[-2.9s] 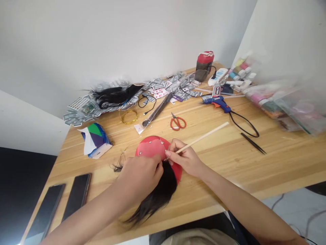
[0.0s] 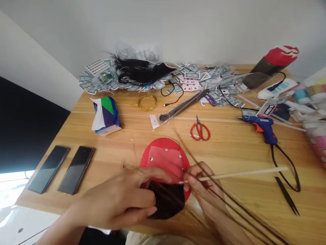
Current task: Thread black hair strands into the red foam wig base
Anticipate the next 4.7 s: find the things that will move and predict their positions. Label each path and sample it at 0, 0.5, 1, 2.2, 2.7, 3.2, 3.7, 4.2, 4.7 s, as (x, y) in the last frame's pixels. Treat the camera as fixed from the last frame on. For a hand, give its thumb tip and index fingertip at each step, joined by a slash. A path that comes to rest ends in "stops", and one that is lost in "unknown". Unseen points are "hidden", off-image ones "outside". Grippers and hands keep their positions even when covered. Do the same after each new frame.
long wooden hook needle: (234, 175) (240, 185) (240, 210) outside (212, 244) outside (252, 217) (244, 205) (247, 216)
small bundle of black hair strands: (143, 182) (140, 181) (142, 183) (149, 188) (134, 182) (133, 183) (132, 177) (150, 176) (146, 174)
left hand: (153, 207)/(146, 219) (155, 180)/(147, 194) (154, 181)/(143, 194) (159, 188)/(167, 192) (167, 217)/(162, 223) (167, 215)/(159, 225) (159, 202)/(156, 219) (153, 165)/(144, 181) (149, 158)/(140, 171)
right hand: (187, 174)/(188, 181) (191, 179)/(189, 183) (183, 186)/(188, 195) (187, 188)/(185, 199) (183, 200)/(181, 206) (186, 189)/(182, 202) (191, 185)/(192, 197) (192, 184)/(190, 192) (186, 184)/(186, 192)

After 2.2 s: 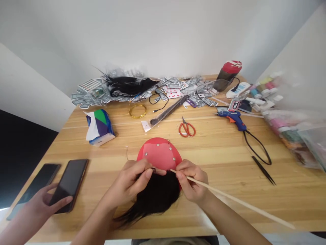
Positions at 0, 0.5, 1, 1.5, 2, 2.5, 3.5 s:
long wooden hook needle: (232, 199) (202, 209) (220, 206) (225, 176) (218, 169) (221, 176) (210, 157)
small bundle of black hair strands: (145, 172) (131, 173) (131, 174) (129, 168) (145, 165) (141, 165) (142, 165)
left hand: (153, 168)/(161, 176) (162, 193)/(160, 204) (162, 193)/(158, 207) (155, 184)/(154, 201) (147, 154)/(141, 171) (143, 150)/(136, 165) (143, 151)/(136, 168)
right hand: (178, 171)/(178, 180) (175, 180)/(176, 189) (177, 172)/(177, 186) (180, 166)/(183, 177) (180, 164)/(181, 174) (176, 167)/(177, 174) (175, 160)/(180, 169)

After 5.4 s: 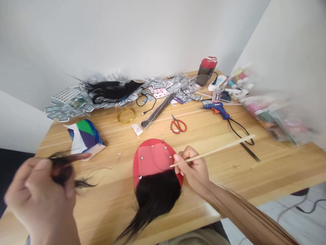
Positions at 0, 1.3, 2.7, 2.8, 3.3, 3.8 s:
long wooden hook needle: (212, 151) (199, 141) (199, 196) (199, 199) hidden (158, 224)
small bundle of black hair strands: (64, 170) (155, 173) (150, 166) (150, 168) (151, 167) (106, 158)
left hand: (59, 160)/(57, 177) (152, 174)/(150, 189) (146, 164)/(144, 176) (147, 165)/(144, 176) (147, 166)/(143, 177) (102, 154)/(98, 172)
right hand: (174, 154)/(181, 168) (170, 147)/(182, 161) (169, 167)/(166, 170) (168, 168)/(169, 174) unknown

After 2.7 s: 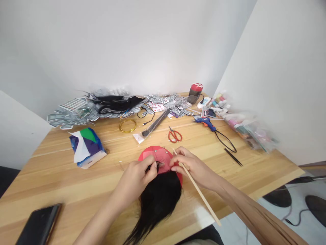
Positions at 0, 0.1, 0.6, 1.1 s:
long wooden hook needle: (198, 189) (198, 191) (274, 233) (163, 221)
small bundle of black hair strands: (157, 165) (157, 166) (158, 166) (125, 155)
left hand: (154, 163)/(151, 174) (155, 164)/(152, 174) (155, 164)/(151, 175) (122, 151)/(117, 166)
right hand: (171, 167)/(169, 170) (171, 168)/(172, 174) (245, 243)/outside (141, 207)/(140, 188)

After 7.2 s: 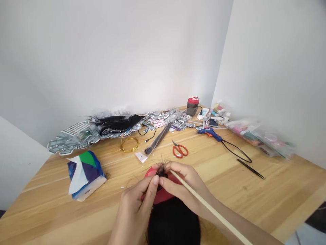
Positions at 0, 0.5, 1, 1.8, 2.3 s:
long wooden hook needle: (210, 207) (214, 187) (200, 184) (188, 191) (178, 214)
small bundle of black hair strands: (160, 173) (157, 168) (147, 167) (103, 172) (140, 168)
left hand: (159, 178)/(160, 189) (156, 173)/(156, 180) (145, 169)/(151, 170) (97, 154)/(103, 158) (138, 165)/(145, 162)
right hand: (157, 178)/(157, 181) (158, 172)/(160, 168) (147, 169)/(149, 165) (141, 169)/(153, 164) (133, 179)/(136, 168)

